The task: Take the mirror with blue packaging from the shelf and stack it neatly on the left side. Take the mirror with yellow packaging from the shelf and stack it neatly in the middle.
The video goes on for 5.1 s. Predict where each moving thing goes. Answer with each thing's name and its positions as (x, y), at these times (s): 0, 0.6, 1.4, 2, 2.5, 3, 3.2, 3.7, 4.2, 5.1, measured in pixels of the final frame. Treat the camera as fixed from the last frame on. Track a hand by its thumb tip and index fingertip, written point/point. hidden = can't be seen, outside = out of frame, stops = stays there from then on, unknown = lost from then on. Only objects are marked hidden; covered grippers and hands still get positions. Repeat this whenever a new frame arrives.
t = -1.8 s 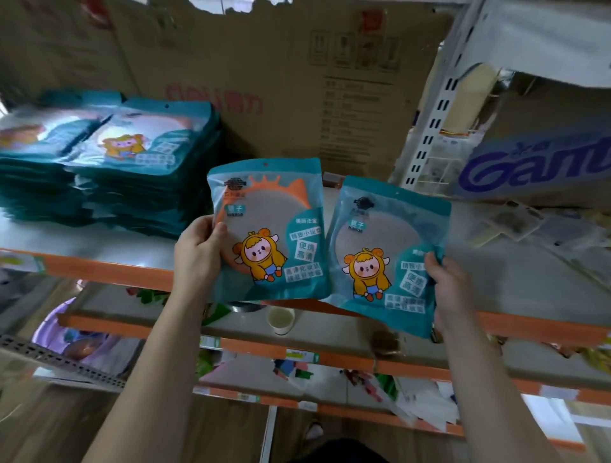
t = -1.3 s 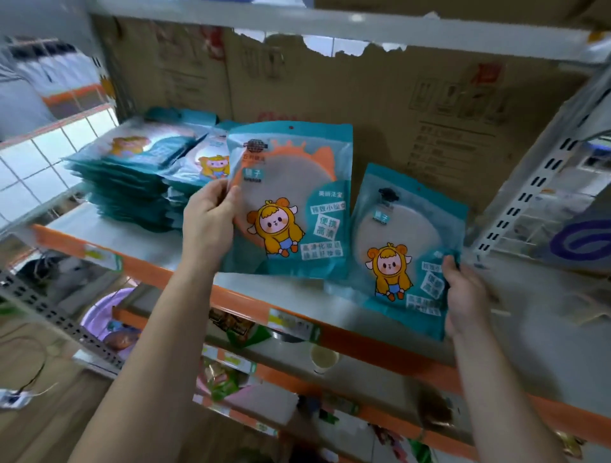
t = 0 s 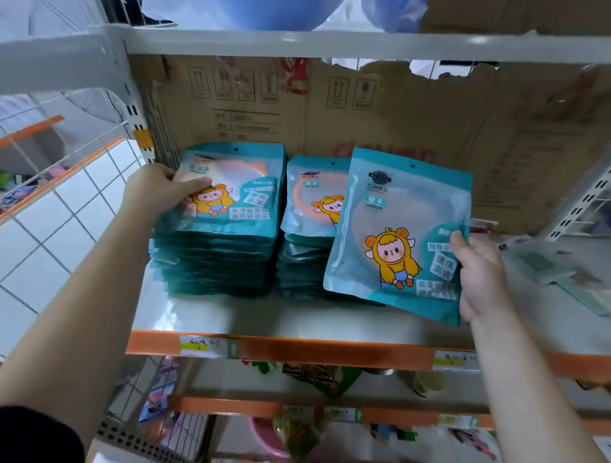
teal packet with white mirror: (401, 234) (407, 227) (342, 189) (337, 193) (305, 199) stops
green square hand mirror: (552, 269) (552, 269) (552, 269) (552, 269) (552, 269) (549, 262) (551, 262) (596, 270) outside outside
beige square hand mirror: hidden hidden hidden (593, 285) (593, 285) hidden hidden hidden (608, 274) (571, 279)
left hand: (212, 178)/(184, 192) (215, 177)/(193, 173) (307, 310)/(297, 315) (311, 312)/(306, 315) (438, 309)/(429, 308) (506, 285)/(493, 283) (483, 284)/(479, 281) (510, 280)/(500, 276) (595, 280)/(541, 268) (539, 277)/(516, 264)
right hand: (451, 231)/(435, 236) (458, 226)/(441, 231) (365, 198)/(375, 193) (386, 185)/(386, 205) (498, 274)/(494, 277) (536, 269)/(550, 261) (529, 271)/(549, 259) (599, 265)/(597, 264) outside outside

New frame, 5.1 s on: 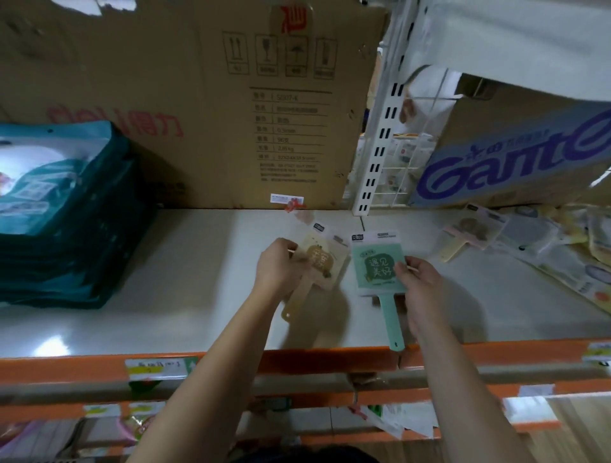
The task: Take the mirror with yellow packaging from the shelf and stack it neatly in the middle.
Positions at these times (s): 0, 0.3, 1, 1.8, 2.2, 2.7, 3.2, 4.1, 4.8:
green square hand mirror: (379, 269) (323, 260) (285, 266) (206, 239) stops
beige square hand mirror: (319, 262) (218, 249) (193, 242) hidden hidden hidden hidden hidden hidden
left hand: (308, 259)/(294, 245) (217, 252)/(203, 245) (199, 238)/(182, 252) (156, 287)/(156, 288) (157, 289)/(156, 290) (165, 285)/(166, 280) (324, 311)/(325, 297) (566, 291)/(553, 279) (591, 257)/(568, 251)
right hand: (394, 264)/(395, 261) (336, 254)/(339, 252) (297, 260)/(299, 257) (214, 238)/(220, 235) (214, 236)/(224, 232) (231, 239)/(237, 238) (391, 300)/(389, 290) outside outside

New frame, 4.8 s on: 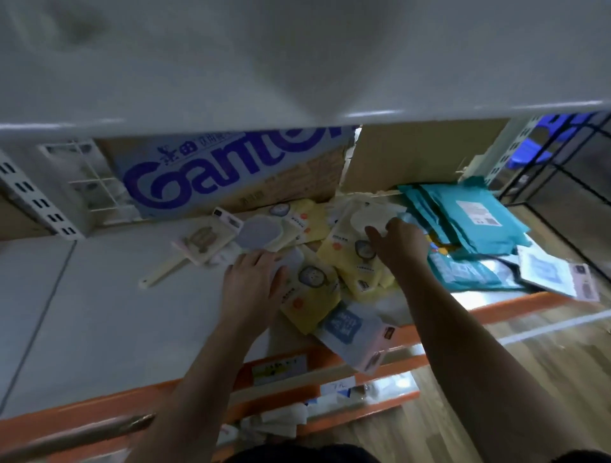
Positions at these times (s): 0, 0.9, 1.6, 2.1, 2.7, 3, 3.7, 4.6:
yellow packet with green mirror: (363, 239) (369, 248) (377, 265) (339, 276) (187, 303) (103, 324) (67, 332) outside
yellow packet with green mirror: (304, 284) (304, 284) (293, 284) (262, 332) (38, 369) outside outside hidden
left hand: (281, 266)/(278, 259) (271, 271)/(253, 276) (270, 264)/(246, 262) (241, 307)/(238, 305) (5, 350)/outside outside outside outside
right hand: (369, 225)/(390, 231) (379, 234)/(377, 235) (392, 240)/(388, 248) (351, 242)/(348, 249) (189, 269)/(183, 271) (105, 289)/(99, 294) (74, 298)/(69, 297) outside

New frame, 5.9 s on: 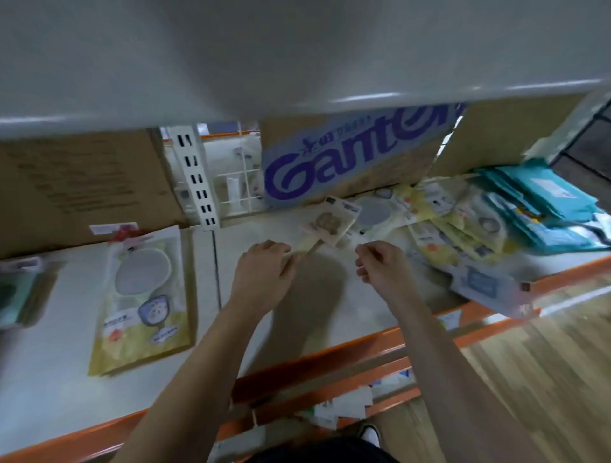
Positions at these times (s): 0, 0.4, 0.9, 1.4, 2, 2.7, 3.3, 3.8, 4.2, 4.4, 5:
beige square hand mirror: (329, 222) (336, 219) (338, 233) (350, 242) (325, 255) (314, 265) (235, 277) outside outside outside outside
yellow packet with green mirror: (387, 210) (387, 210) (387, 210) (387, 210) (387, 211) (374, 228) (317, 249) (191, 303) (170, 320) (171, 321) (168, 325)
left hand: (295, 255)/(289, 255) (346, 228)/(316, 219) (341, 225)/(324, 224) (347, 236)/(333, 232) (321, 251)/(307, 247) (313, 262)/(293, 260) (218, 290)/(222, 283) outside outside outside outside
right hand: (359, 245)/(356, 255) (430, 233)/(423, 243) (443, 219)/(443, 236) (420, 266)/(419, 249) (393, 217)/(394, 212) (360, 240)/(355, 208) (310, 217)/(308, 215) (193, 271)/(198, 265) (173, 290)/(185, 276) (170, 290)/(186, 275) (169, 293)/(181, 279)

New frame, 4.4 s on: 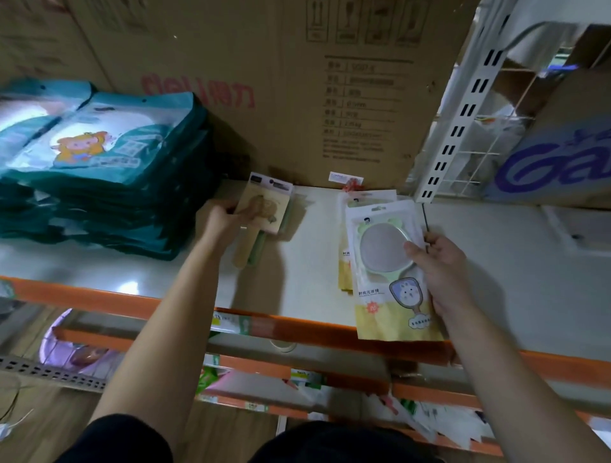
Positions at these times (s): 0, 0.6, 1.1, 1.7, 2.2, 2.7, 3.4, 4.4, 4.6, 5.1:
yellow packet with green mirror: (391, 270) (392, 272) (396, 268) (375, 236) (371, 241) (365, 236) stops
left hand: (256, 205)/(249, 205) (260, 206)/(250, 221) (259, 207)/(242, 206) (312, 263)/(306, 259) (313, 266)/(307, 265) (364, 245)/(360, 233) (599, 273)/(586, 263) outside outside outside/(609, 276)
right hand: (402, 243)/(410, 235) (403, 245)/(410, 237) (408, 242)/(415, 236) (378, 227)/(395, 207) (376, 228)/(403, 222) (422, 234)/(429, 229) outside outside outside outside

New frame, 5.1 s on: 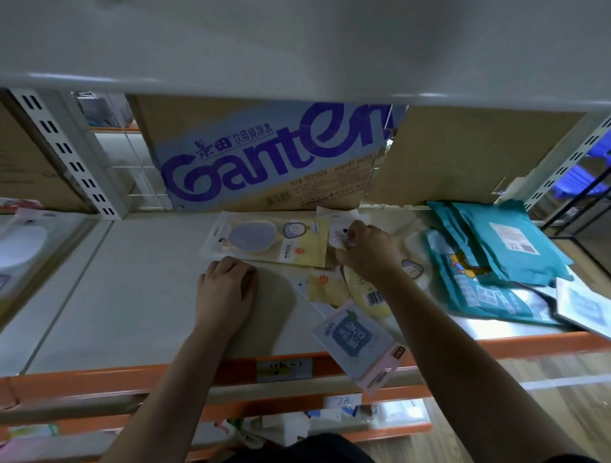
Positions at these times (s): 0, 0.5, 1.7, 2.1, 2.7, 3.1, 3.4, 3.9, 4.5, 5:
yellow packet with white mirror: (351, 239) (363, 228) (341, 258) (338, 260) (332, 250) (252, 255) (135, 280) (91, 301) (81, 302) (80, 303)
yellow packet with yellow mirror: (267, 239) (267, 239) (243, 267) (254, 265) (234, 261) (139, 261) (6, 280) (5, 272) (28, 267) (36, 265)
left hand: (248, 279)/(247, 272) (250, 273)/(251, 269) (237, 257)/(203, 233) (247, 253)/(202, 243) (212, 239)/(205, 251) (102, 238)/(104, 239) outside outside outside outside
right hand: (340, 247)/(351, 234) (378, 203)/(376, 217) (349, 225)/(348, 235) (345, 227)/(345, 233) (337, 218)/(335, 221) (262, 215)/(259, 229) (152, 243)/(149, 250) (120, 269)/(117, 268) (114, 269)/(108, 270) (112, 270)/(108, 269)

